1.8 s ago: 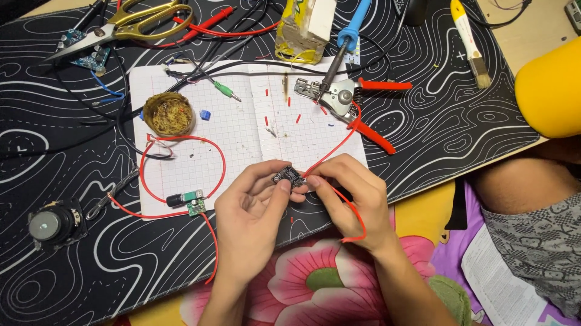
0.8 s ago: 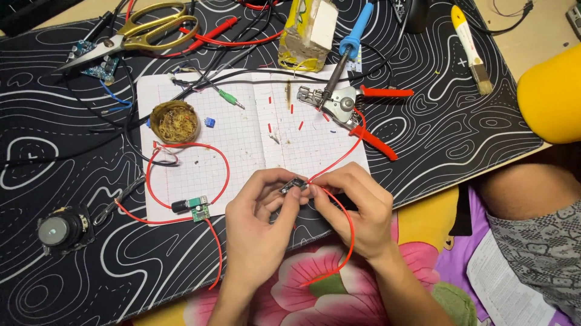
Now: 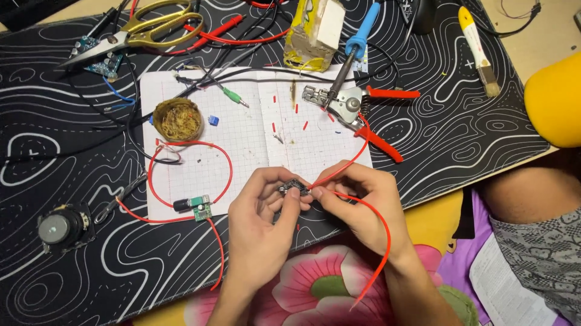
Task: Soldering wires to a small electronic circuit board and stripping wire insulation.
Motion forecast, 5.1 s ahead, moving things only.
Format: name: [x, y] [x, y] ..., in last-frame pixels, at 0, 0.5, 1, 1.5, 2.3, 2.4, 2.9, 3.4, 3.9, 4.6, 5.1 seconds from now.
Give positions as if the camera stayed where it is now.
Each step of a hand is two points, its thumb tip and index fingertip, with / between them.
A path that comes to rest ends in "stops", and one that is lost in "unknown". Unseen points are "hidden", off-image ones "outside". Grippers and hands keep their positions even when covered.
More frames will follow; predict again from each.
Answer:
small black circuit board with two red wires: [294, 188] [292, 183] [293, 186] [284, 180] [248, 162] stops
black smartphone: hidden hidden hidden hidden outside outside outside outside [127, 311] [198, 301] [317, 221]
left hand: [298, 197]/[296, 179] [295, 192]/[290, 174] [295, 196]/[290, 178] [290, 194]/[281, 173] [267, 221]/[254, 201] [230, 294]/[213, 290] outside outside outside outside/[158, 295] [310, 311]/[274, 254]
right hand: [319, 196]/[317, 190] [314, 192]/[308, 186] [312, 195]/[307, 182] [321, 208]/[318, 183] [345, 251]/[352, 254] [335, 247]/[341, 247] outside outside outside outside [355, 237]/[301, 230]

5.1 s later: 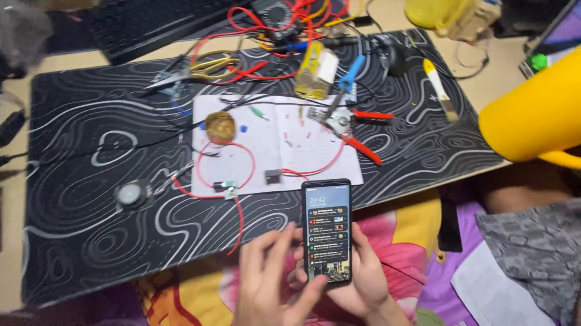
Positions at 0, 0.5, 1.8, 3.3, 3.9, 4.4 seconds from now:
small black circuit board with two red wires: [273, 176] [273, 176] [273, 176] [288, 199] [287, 199] [293, 199]
black smartphone: [327, 234] [353, 232] [467, 183] hidden hidden hidden
left hand: [319, 279]/[290, 227] [259, 238]/[243, 211] [240, 225]/[232, 211] [284, 199]/[280, 186] [272, 201]/[275, 186] [196, 238]/[193, 220]
right hand: [353, 224]/[310, 220] [392, 221]/[349, 207] [525, 184]/[495, 176] [363, 84]/[369, 99] [355, 159]/[353, 155] [314, 208]/[293, 192]

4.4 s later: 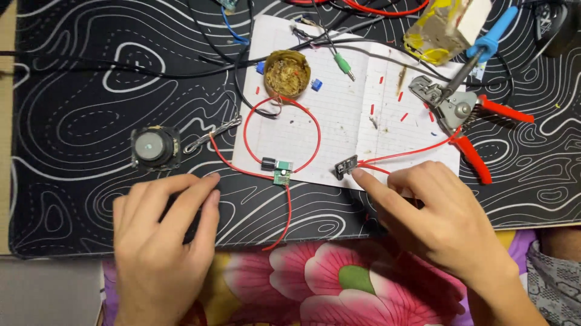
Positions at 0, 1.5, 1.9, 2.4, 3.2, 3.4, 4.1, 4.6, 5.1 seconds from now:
metal nail clipper: [212, 134] [173, 87] [193, 71] [216, 51] [248, 83] [253, 89] [259, 94] [257, 83] [240, 74]
round tin of brass wool and flux: [287, 74] [287, 74] [287, 74] [277, 81] [285, 84] stops
left hand: [214, 198]/[214, 177] [152, 75]/[157, 67] [168, 19]/[203, 21] [249, 82]/[252, 59] [257, 85]/[258, 78] [253, 94]/[259, 75] [254, 97]/[258, 77] [257, 90]/[265, 72] [257, 71]/[256, 66]
right hand: [379, 200]/[359, 173] [396, 252]/[391, 230] [371, 218]/[364, 191] [281, 114]/[282, 57] [283, 111]/[297, 60] [284, 109]/[298, 58] [285, 107]/[299, 60] [285, 106]/[300, 55] [285, 107]/[301, 56]

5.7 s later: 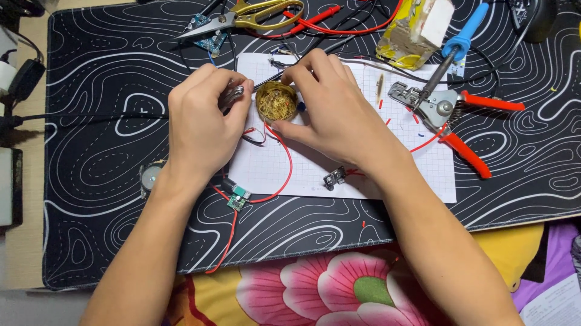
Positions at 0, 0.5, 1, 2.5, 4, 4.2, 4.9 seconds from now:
small black circuit board with two red wires: [335, 177] [335, 177] [335, 177] [335, 177] [335, 177] [335, 177] [352, 202]
metal nail clipper: [231, 96] [243, 98] [238, 95] [219, 106] [280, 269] [350, 285] [341, 244]
round tin of brass wool and flux: [276, 101] [277, 102] [274, 102] [276, 88] [282, 110] stops
blue-handled soldering iron: [456, 47] [456, 47] [456, 47] [456, 47] [456, 47] [456, 47] [508, 64]
left hand: [247, 86]/[245, 86] [256, 89]/[257, 87] [254, 82]/[246, 91] [241, 85]/[239, 87] [306, 228]/[299, 228] [370, 257]/[371, 242] [351, 220]/[354, 203]
right hand: [278, 125]/[285, 77] [278, 126]/[285, 79] [276, 124]/[284, 81] [276, 113]/[283, 61] [316, 118]/[320, 60] [509, 16]/[504, 27] unknown

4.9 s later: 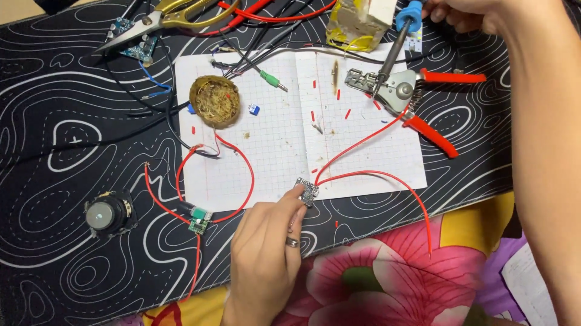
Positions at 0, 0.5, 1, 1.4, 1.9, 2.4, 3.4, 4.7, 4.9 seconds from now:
metal nail clipper: [291, 242] [291, 236] [291, 230] [291, 229] [293, 228] [293, 229] [295, 230] stops
blue-handled soldering iron: [466, 20] [497, 24] [449, 225] [431, 235] [426, 238] [432, 233] [424, 237] [435, 214] [427, 214]
left hand: [302, 215]/[302, 197] [300, 210]/[299, 195] [297, 205]/[296, 190] stops

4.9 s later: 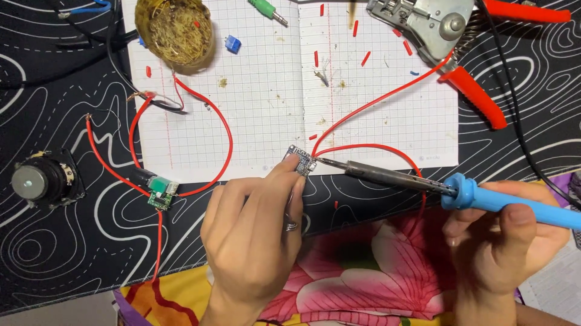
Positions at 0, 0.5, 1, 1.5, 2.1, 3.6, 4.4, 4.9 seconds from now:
blue-handled soldering iron: [459, 193] [454, 181] [463, 179] [455, 180] [451, 174] [462, 183] [463, 181] [468, 186]
right hand: [526, 206]/[493, 191] [526, 185]/[484, 184] [540, 182]/[488, 187] [531, 184]/[484, 186] [512, 178]/[474, 180] [515, 205]/[513, 177] [521, 198]/[509, 176] [516, 212]/[518, 179]

